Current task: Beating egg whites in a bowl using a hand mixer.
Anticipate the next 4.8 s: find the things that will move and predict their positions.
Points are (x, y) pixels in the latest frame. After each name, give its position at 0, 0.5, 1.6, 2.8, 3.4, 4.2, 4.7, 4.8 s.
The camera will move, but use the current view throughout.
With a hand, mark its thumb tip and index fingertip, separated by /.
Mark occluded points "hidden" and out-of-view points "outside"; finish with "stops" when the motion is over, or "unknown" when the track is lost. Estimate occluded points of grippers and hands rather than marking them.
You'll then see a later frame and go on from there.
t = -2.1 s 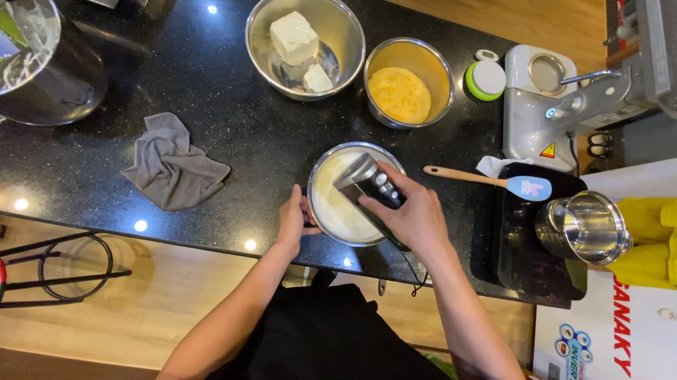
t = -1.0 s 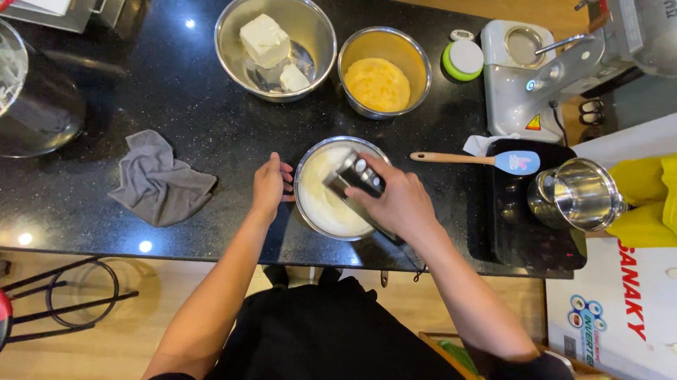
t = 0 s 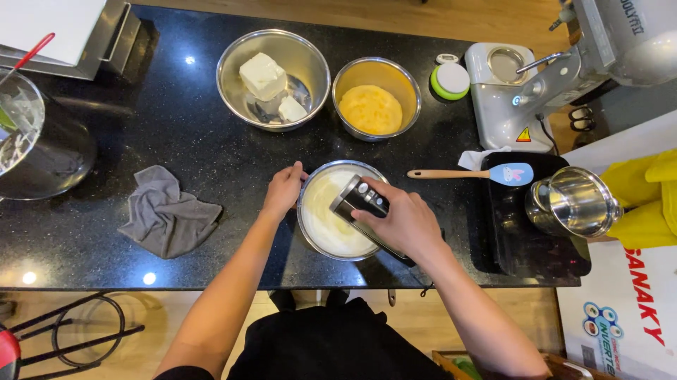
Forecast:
black and silver hand mixer: (369, 214) (363, 209) (361, 215) (357, 214) (352, 199) (356, 210) (356, 209) (361, 213)
left hand: (300, 163)/(309, 179) (310, 164)/(312, 181) (307, 163)/(312, 180) (310, 161)/(315, 178) (290, 160)/(302, 190) (274, 204)/(297, 218) (276, 196)/(295, 210) (277, 197)/(295, 211)
right hand: (357, 218)/(363, 181) (350, 214)/(357, 175) (349, 217)/(358, 180) (344, 216)/(350, 178) (336, 205)/(340, 166) (344, 213)/(347, 175) (342, 213)/(349, 173) (350, 213)/(355, 178)

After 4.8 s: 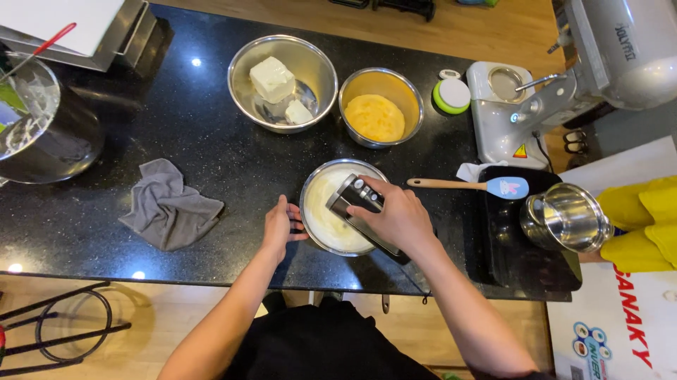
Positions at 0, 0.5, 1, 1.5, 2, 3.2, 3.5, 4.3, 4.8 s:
black and silver hand mixer: (365, 212) (358, 203) (362, 210) (362, 217) (365, 209) (353, 211) (364, 220) (361, 209) (359, 195)
steel bowl of egg whites: (346, 207) (347, 205) (347, 205) (349, 206) (348, 206) (350, 207) (345, 203) (348, 198) (353, 194)
left hand: (281, 196)/(298, 211) (283, 193)/(298, 206) (291, 192)/(302, 204) (300, 193)/(305, 203) (299, 195)/(303, 204) (303, 192)/(308, 200) (295, 204)/(304, 211) (298, 188)/(304, 202) (302, 195)/(308, 202)
right hand: (354, 212)/(361, 178) (348, 198)/(360, 171) (354, 199)/(364, 175) (357, 204)/(369, 182) (369, 188)/(370, 173) (344, 204)/(353, 169) (354, 215)/(360, 178) (350, 206)/(359, 172) (348, 194)/(354, 160)

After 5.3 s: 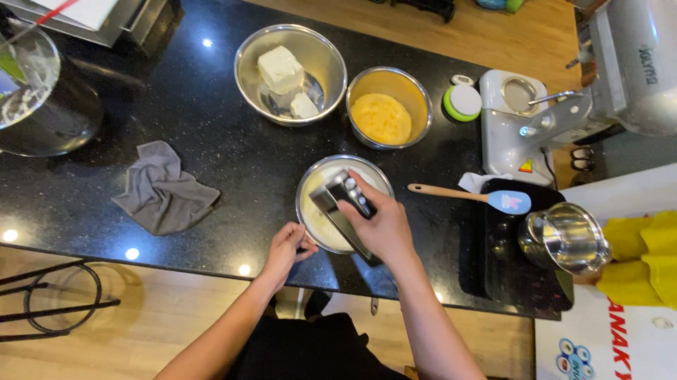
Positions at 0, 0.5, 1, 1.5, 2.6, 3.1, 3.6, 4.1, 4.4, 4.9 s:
black and silver hand mixer: (346, 211) (357, 224) (357, 223) (362, 221) (348, 214) (371, 223) (365, 214) (358, 202) (358, 201) (366, 214)
steel bowl of egg whites: (344, 204) (345, 217) (343, 214) (343, 212) (343, 212) (328, 212) (345, 207) stops
left hand: (300, 226)/(306, 234) (284, 205)/(292, 217) (292, 189)/(297, 200) (295, 182)/(300, 195) (310, 163)/(311, 184) (273, 187)/(287, 212) (283, 203)/(301, 219) (287, 176)/(298, 192) (295, 174)/(300, 188) (296, 172)/(300, 188)
right hand: (338, 209)/(348, 173) (346, 221)/(356, 184) (347, 213)/(359, 181) (352, 214)/(364, 179) (338, 207)/(347, 172) (362, 221)/(369, 184) (356, 216)/(361, 179) (349, 196)/(358, 161) (349, 198)/(359, 162) (354, 211)/(365, 175)

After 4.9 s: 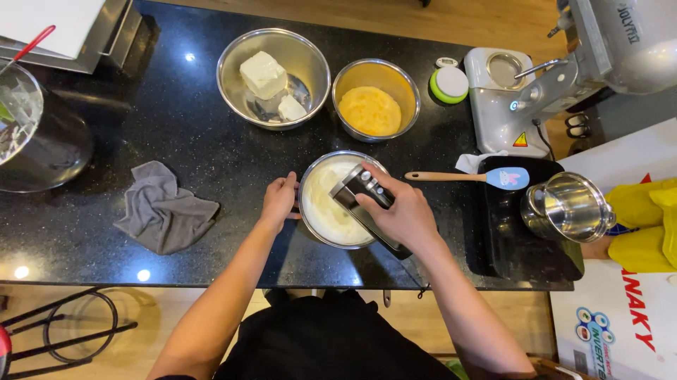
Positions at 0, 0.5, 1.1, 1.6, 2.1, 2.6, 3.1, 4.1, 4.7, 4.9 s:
black and silver hand mixer: (368, 205) (356, 192) (356, 194) (370, 206) (359, 183) (358, 194) (368, 206) (362, 196) (367, 203) (369, 205)
left hand: (293, 173)/(299, 188) (296, 170)/(301, 184) (299, 161)/(306, 174) (311, 158)/(314, 174) (279, 161)/(292, 189) (292, 205)/(314, 226) (278, 187)/(296, 202) (293, 167)/(304, 183) (290, 160)/(307, 178) (289, 158)/(307, 177)
right hand: (356, 203)/(362, 166) (345, 188)/(351, 150) (346, 192)/(351, 154) (357, 205)/(361, 167) (351, 187)/(352, 148) (346, 195)/(349, 156) (359, 205)/(362, 167) (352, 193)/(359, 159) (358, 200)/(362, 164) (359, 203)/(364, 165)

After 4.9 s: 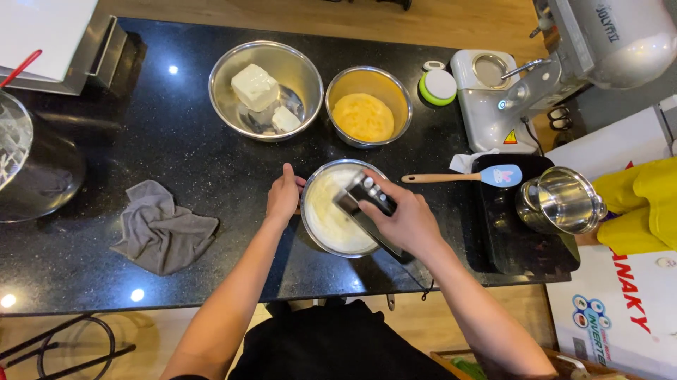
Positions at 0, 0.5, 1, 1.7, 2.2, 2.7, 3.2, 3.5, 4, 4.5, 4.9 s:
black and silver hand mixer: (370, 211) (355, 196) (360, 208) (366, 213) (356, 202) (364, 214) (361, 198) (359, 199) (364, 206) (358, 197) (365, 203)
left hand: (285, 168)/(304, 186) (279, 165)/(297, 197) (281, 222)/(312, 239) (268, 190)/(288, 203) (275, 187)/(293, 200) (282, 187)/(297, 201) (281, 188)/(296, 202) (281, 187)/(296, 200) (281, 183)/(296, 196) (284, 171)/(297, 184) (294, 171)/(304, 185)
right hand: (360, 210)/(363, 172) (349, 198)/(348, 162) (349, 210)/(351, 173) (356, 208)/(359, 174) (348, 201)/(350, 165) (354, 208)/(357, 174) (351, 195)/(355, 158) (351, 195)/(353, 158) (351, 201)/(353, 167) (347, 196)/(350, 158) (355, 202)/(359, 167)

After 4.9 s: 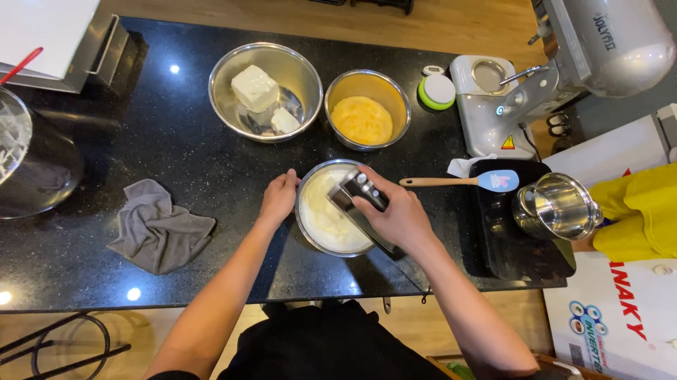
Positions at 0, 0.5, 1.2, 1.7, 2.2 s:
black and silver hand mixer: (364, 207) (354, 215) (358, 228) (384, 206) (362, 208)
left hand: (294, 172)/(304, 186) (305, 162)/(310, 185) (284, 207)/(302, 226) (289, 216)/(304, 230) (300, 186)/(304, 206)
right hand: (354, 205)/(359, 170) (343, 218)/(340, 181) (353, 232)/(354, 192) (383, 207)/(391, 180) (360, 204)/(371, 187)

